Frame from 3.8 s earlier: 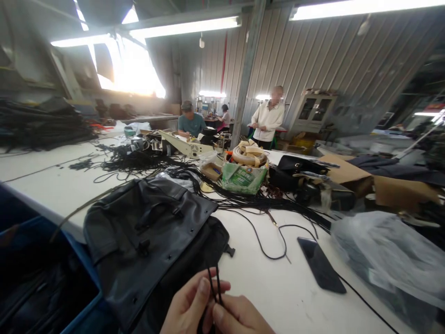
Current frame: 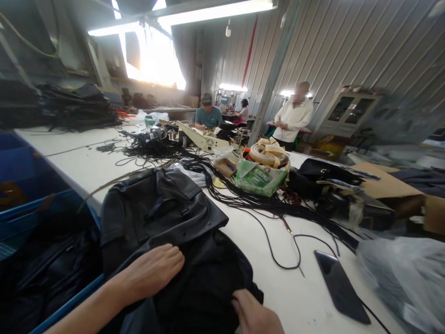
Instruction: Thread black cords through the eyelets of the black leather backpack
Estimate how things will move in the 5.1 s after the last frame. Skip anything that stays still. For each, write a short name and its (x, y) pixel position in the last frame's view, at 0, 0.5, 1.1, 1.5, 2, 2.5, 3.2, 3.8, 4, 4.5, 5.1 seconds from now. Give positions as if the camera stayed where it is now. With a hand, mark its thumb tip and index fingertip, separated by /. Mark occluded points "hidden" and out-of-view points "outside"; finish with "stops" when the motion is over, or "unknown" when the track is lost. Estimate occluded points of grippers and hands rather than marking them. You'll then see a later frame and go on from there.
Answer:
black leather backpack: (172, 243) (170, 245) (168, 241) (167, 242) (167, 242) (167, 242) (167, 241) (168, 236) (164, 239) (164, 238) (161, 238)
black cord: hidden (246, 291) (176, 248) (173, 264) (174, 265) (176, 262) (176, 264) (173, 259) (213, 235) (216, 237) (210, 235)
left hand: (172, 256)/(184, 251) (161, 261)/(163, 270) (160, 255)/(166, 258) (158, 256)/(163, 259) (159, 255)/(163, 257) (160, 257)/(165, 257) (161, 257)/(166, 256) (168, 257)/(174, 257) (178, 241)/(183, 244) (201, 249)/(204, 234) (194, 237)/(204, 239)
right hand: (238, 301)/(234, 304) (247, 291)/(248, 314) (176, 251)/(182, 269) (174, 265)/(176, 283) (173, 266)/(176, 287) (174, 263)/(174, 281) (176, 266)/(174, 280) (177, 263)/(173, 277) (209, 241)/(206, 235) (215, 235)/(210, 241) (211, 235)/(206, 235)

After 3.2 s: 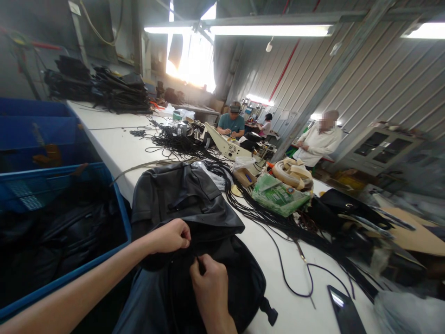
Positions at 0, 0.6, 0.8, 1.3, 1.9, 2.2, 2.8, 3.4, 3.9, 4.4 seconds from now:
black cord: (197, 258) (197, 252) (237, 240) (238, 243) (231, 239) (228, 238) (223, 236) (228, 234) (232, 232) (229, 228)
left hand: (185, 247)/(188, 247) (191, 249)/(196, 250) (202, 237)/(204, 241) (222, 250)/(224, 237) (217, 237)/(224, 242) (218, 237)/(227, 241) (224, 233)/(221, 234) (238, 245)/(237, 247) (230, 226)/(228, 217) (238, 231)/(242, 232)
right hand: (197, 259)/(193, 272) (202, 257)/(196, 269) (234, 245)/(229, 239) (238, 241)/(231, 245) (232, 239)/(226, 238) (229, 238)/(223, 238) (225, 239)/(219, 241) (229, 244)/(225, 234) (227, 236)/(218, 242) (222, 240)/(218, 254)

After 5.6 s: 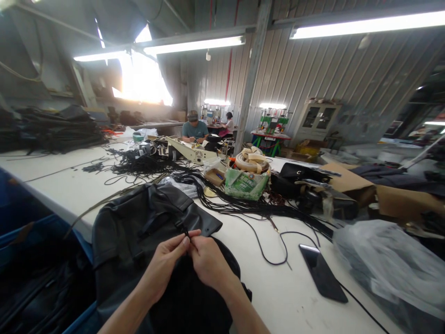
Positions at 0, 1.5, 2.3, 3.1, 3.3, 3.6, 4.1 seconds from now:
black leather backpack: (153, 255) (153, 255) (153, 255) (153, 255) (157, 269) (149, 268) (149, 260)
black cord: (188, 236) (249, 166) (197, 204) (187, 242) (171, 285) (159, 270) hidden
left hand: (191, 237)/(197, 231) (284, 114)/(290, 128) (201, 153)/(203, 157) (133, 331)/(106, 306) (124, 323)/(124, 300) (117, 299)/(116, 288) (119, 305)/(104, 306)
right hand: (189, 240)/(185, 255) (222, 244)/(222, 234) (240, 194)/(243, 191) (193, 243)/(190, 250) (176, 279)/(172, 294) (162, 269)/(159, 283) (156, 253)/(140, 259)

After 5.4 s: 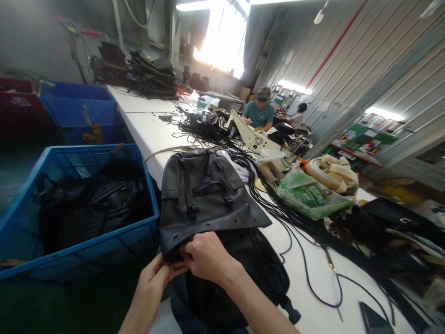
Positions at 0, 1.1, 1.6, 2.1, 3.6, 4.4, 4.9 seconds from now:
black cord: (174, 263) hidden hidden hidden (186, 248) (269, 234) (264, 239)
right hand: (186, 257)/(188, 259) (200, 232)/(197, 238) (199, 232)/(197, 237) (177, 246)/(179, 247) (188, 245)/(183, 256) (285, 232)/(280, 232) (279, 229)/(279, 231)

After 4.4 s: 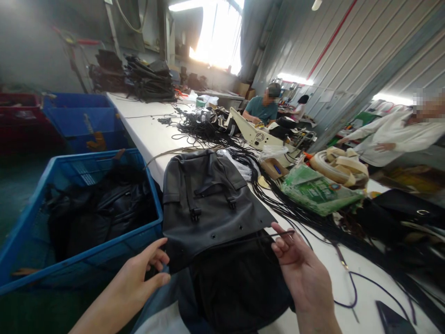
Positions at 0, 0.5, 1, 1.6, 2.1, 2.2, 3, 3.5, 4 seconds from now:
black leather backpack: (219, 232) (220, 235) (221, 234) (218, 233) (218, 230) (219, 230) (220, 226) (220, 224) (222, 222)
black cord: (275, 235) (270, 241) (256, 243) (279, 236) (256, 244) (245, 252) (222, 240) (217, 236) (218, 236)
left hand: (166, 269)/(168, 239) (163, 263)/(165, 256) (171, 257)/(175, 260) (163, 255)/(168, 254) (206, 253)/(214, 239) (208, 247)/(215, 239) (209, 234)/(213, 230) (211, 235)/(214, 232) (220, 221)/(220, 227)
right hand: (291, 233)/(287, 233) (286, 229)/(286, 231) (287, 232)/(286, 232) (284, 231)/(278, 225) (259, 246)/(254, 247) (247, 251)/(243, 256) (224, 241)/(218, 245) (221, 236)/(216, 245) (220, 237)/(215, 245)

